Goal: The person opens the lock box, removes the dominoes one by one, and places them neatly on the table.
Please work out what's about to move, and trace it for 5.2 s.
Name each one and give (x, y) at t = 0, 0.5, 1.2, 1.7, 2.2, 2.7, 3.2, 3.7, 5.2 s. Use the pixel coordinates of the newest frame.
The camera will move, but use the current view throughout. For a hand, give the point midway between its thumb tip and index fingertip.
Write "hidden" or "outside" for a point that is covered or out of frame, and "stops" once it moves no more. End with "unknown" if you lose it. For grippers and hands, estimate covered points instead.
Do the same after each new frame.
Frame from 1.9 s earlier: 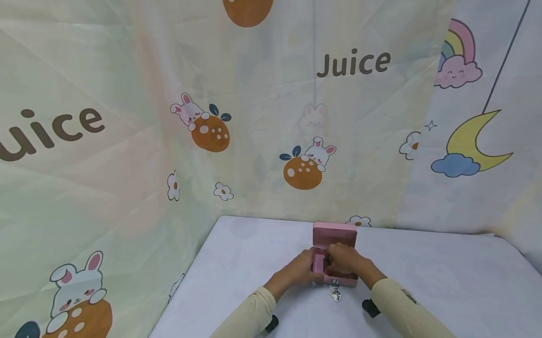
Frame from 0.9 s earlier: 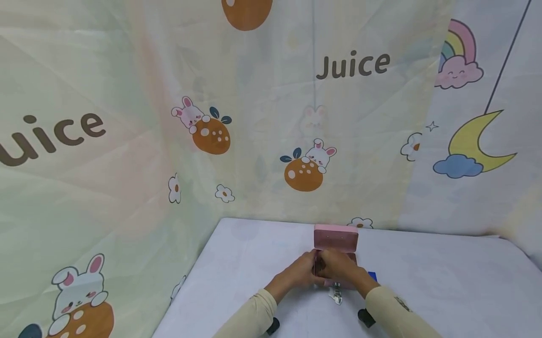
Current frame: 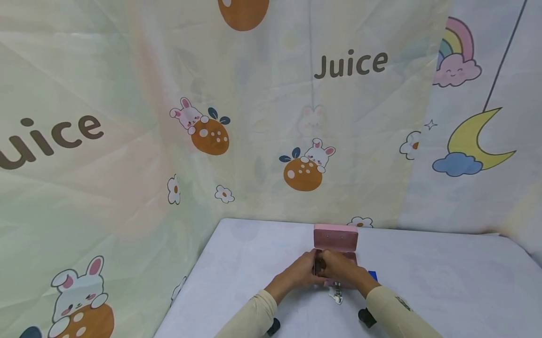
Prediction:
brown domino: (319, 265) (320, 265) (319, 265) (322, 264) (328, 264) (334, 264) (343, 263) (354, 265) (370, 268)
right hand: (318, 271) (318, 270) (319, 269) (322, 268) (325, 268) (331, 267) (343, 271) (353, 271) (371, 273)

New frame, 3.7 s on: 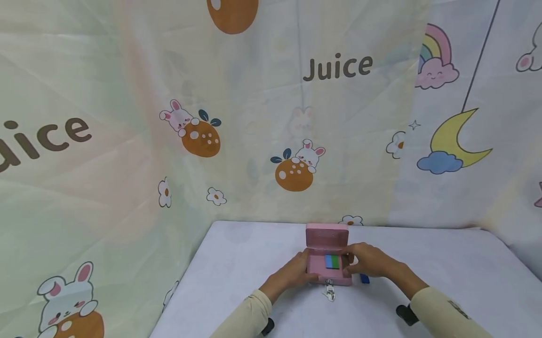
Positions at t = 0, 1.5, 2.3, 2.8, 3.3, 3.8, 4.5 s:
brown domino: (346, 262) (361, 264) (368, 269) (372, 272) stops
right hand: (344, 268) (362, 270) (368, 274) (374, 278) stops

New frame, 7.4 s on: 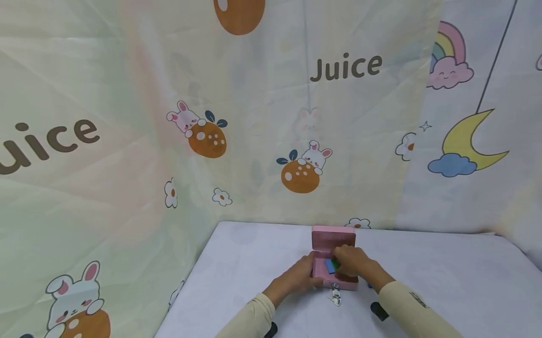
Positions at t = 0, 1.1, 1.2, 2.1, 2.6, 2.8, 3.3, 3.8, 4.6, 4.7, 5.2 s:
green domino: (335, 265) (325, 267) (325, 267) (323, 269) (323, 269) (323, 269) (323, 269) (325, 267) (327, 265) (329, 265) (334, 264)
light blue domino: (329, 267) (318, 269) stops
right hand: (338, 270) (323, 272) (322, 272) (322, 271) (322, 272) (323, 271) (322, 271) (324, 273) (326, 271) (327, 271) (334, 272)

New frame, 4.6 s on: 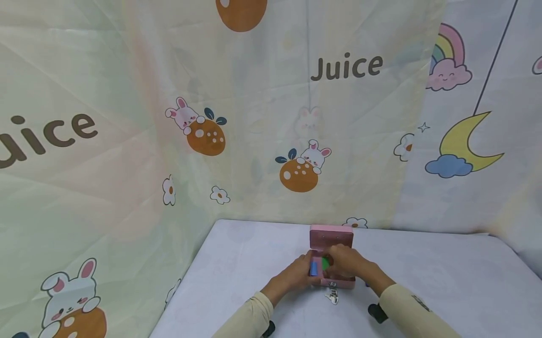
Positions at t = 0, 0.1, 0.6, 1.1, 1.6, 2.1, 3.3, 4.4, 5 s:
green domino: (325, 264) (327, 264) (332, 263) (337, 261) (341, 260) (346, 261) (353, 261) (364, 263) (368, 265)
right hand: (324, 270) (325, 270) (332, 271) (337, 268) (341, 267) (346, 268) (351, 267) (365, 269) (369, 270)

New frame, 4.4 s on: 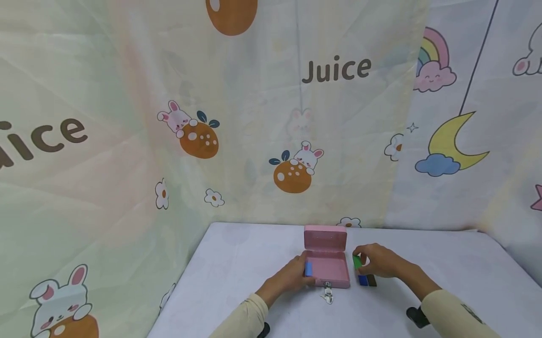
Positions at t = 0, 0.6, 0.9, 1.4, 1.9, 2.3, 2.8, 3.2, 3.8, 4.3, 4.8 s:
green domino: (357, 262) (361, 263) (364, 264) (371, 266) (375, 267) (377, 269) (379, 271) (380, 273) (381, 277) stops
right hand: (358, 268) (362, 269) (365, 269) (372, 271) (375, 272) (378, 274) (380, 277) unknown

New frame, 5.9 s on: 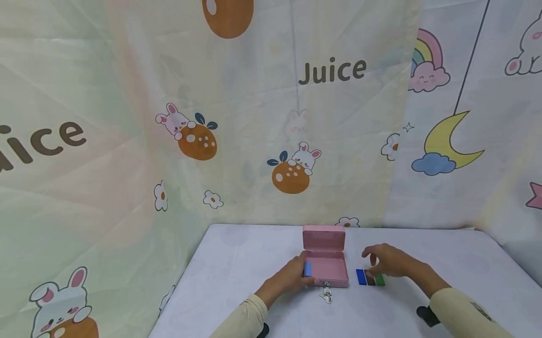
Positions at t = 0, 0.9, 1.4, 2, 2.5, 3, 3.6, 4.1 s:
right hand: (368, 270) (342, 266) (334, 269) (326, 273) (318, 274) (313, 274) (309, 272) (308, 272)

